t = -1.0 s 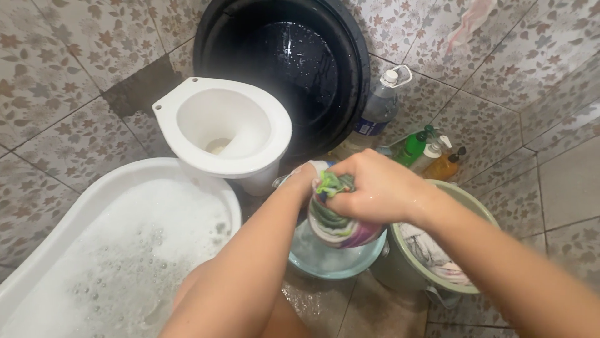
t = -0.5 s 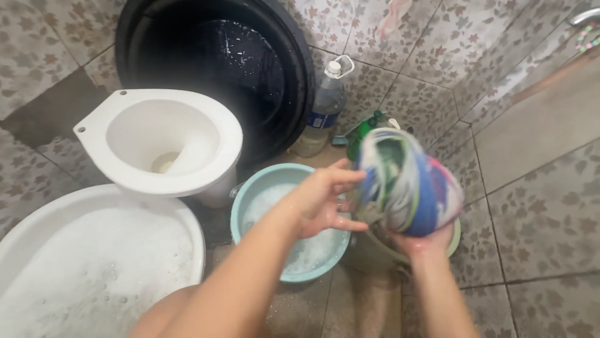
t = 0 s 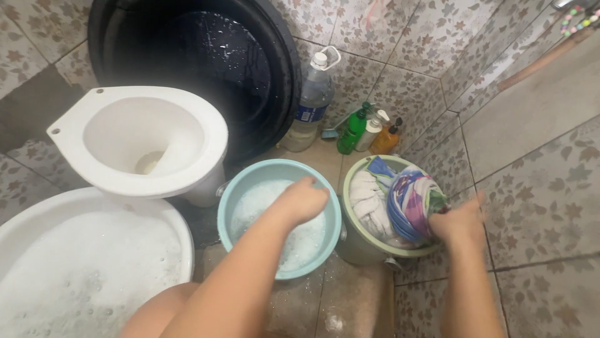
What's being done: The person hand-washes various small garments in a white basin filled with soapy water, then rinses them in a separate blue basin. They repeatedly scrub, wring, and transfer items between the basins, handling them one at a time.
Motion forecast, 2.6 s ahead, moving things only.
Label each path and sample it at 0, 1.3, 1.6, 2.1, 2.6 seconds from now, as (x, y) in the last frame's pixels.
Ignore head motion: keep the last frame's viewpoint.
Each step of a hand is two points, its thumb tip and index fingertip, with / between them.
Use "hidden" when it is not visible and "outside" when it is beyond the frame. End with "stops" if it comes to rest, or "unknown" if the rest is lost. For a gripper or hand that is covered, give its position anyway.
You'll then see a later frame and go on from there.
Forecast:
multicolored striped garment: (412, 204) (404, 209) (406, 211) (379, 174) (354, 130)
light green bucket with laundry: (388, 212) (388, 212) (391, 218) (365, 169) (343, 127)
left hand: (327, 192)/(312, 179) (262, 198)/(253, 201) (267, 171)/(262, 159) (281, 163)/(280, 153) (280, 166)/(271, 156)
right hand: (427, 210)/(470, 195) (419, 185)/(425, 182) (425, 221)/(442, 234) (394, 187)/(412, 204) (342, 148)/(333, 151)

